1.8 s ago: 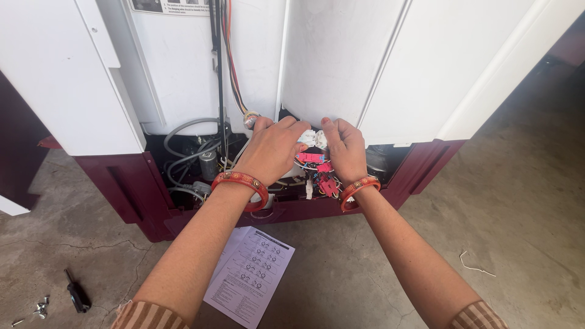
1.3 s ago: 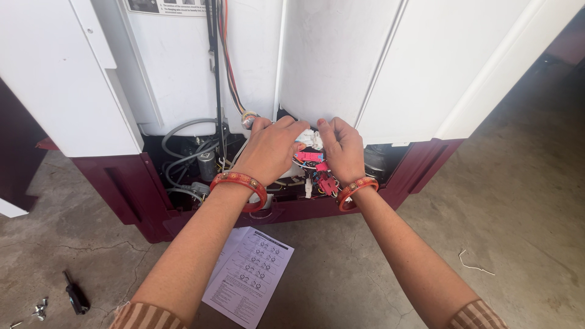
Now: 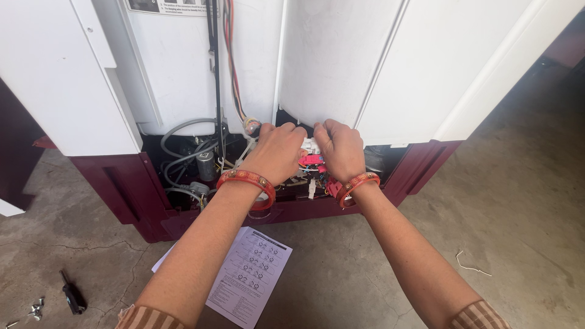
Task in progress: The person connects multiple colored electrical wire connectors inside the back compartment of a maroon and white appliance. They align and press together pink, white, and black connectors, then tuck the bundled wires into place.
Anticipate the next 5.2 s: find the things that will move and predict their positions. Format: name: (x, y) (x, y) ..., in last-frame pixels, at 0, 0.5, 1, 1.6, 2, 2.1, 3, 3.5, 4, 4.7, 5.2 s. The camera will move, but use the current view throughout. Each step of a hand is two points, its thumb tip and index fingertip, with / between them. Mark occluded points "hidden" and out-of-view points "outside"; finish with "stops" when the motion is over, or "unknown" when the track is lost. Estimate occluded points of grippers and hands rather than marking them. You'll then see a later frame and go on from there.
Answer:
left hand: (302, 154)/(300, 143) (304, 152)/(305, 134) (307, 154)/(311, 139) (306, 154)/(309, 144) (307, 156)/(310, 145) (309, 156)/(311, 145) (298, 151)/(302, 132) (298, 144)/(305, 128) (300, 141)/(308, 131) (295, 137)/(300, 128) (292, 142)/(299, 133)
right hand: (317, 123)/(324, 142) (323, 123)/(330, 140) (326, 124)/(333, 140) (324, 128)/(330, 143) (324, 129)/(329, 146) (324, 128)/(330, 145) (319, 141)/(312, 145) (322, 134)/(310, 138) (325, 130)/(310, 136) (322, 131)/(310, 133) (318, 135)/(308, 134)

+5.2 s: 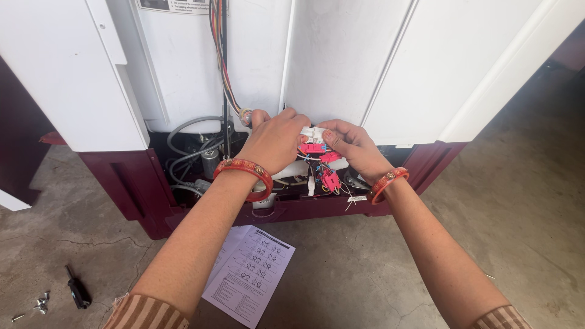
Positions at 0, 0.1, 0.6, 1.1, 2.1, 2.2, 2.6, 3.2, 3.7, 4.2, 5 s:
left hand: (299, 140)/(306, 131) (301, 139)/(306, 132) (300, 136)/(308, 125) (301, 139)/(311, 128) (296, 136)/(305, 124) (296, 138)/(305, 126) (298, 140)/(308, 128) (295, 143)/(305, 130) (297, 139)/(304, 130) (299, 147)/(297, 128) (297, 144)/(294, 134)
right hand: (325, 133)/(315, 133) (325, 133)/(314, 131) (325, 132)/(314, 132) (327, 130)/(315, 131) (324, 138)/(315, 131) (324, 138)/(314, 131) (320, 139)/(313, 129) (318, 141)/(312, 132) stops

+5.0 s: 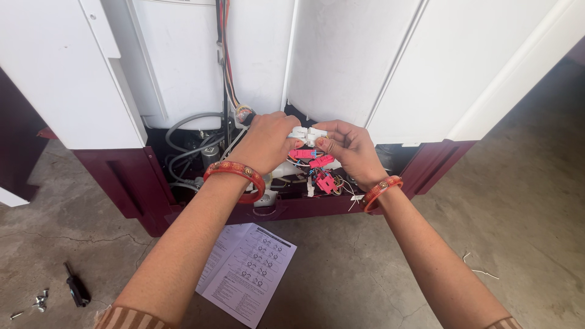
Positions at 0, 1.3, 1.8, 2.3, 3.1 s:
left hand: (300, 143)/(296, 132) (300, 138)/(298, 126) (307, 145)/(308, 134) (300, 148)/(304, 140) (302, 141)/(304, 125)
right hand: (318, 141)/(314, 129) (325, 130)/(317, 122) (327, 134)/(316, 132) (322, 137)/(312, 137) (323, 138)/(312, 134)

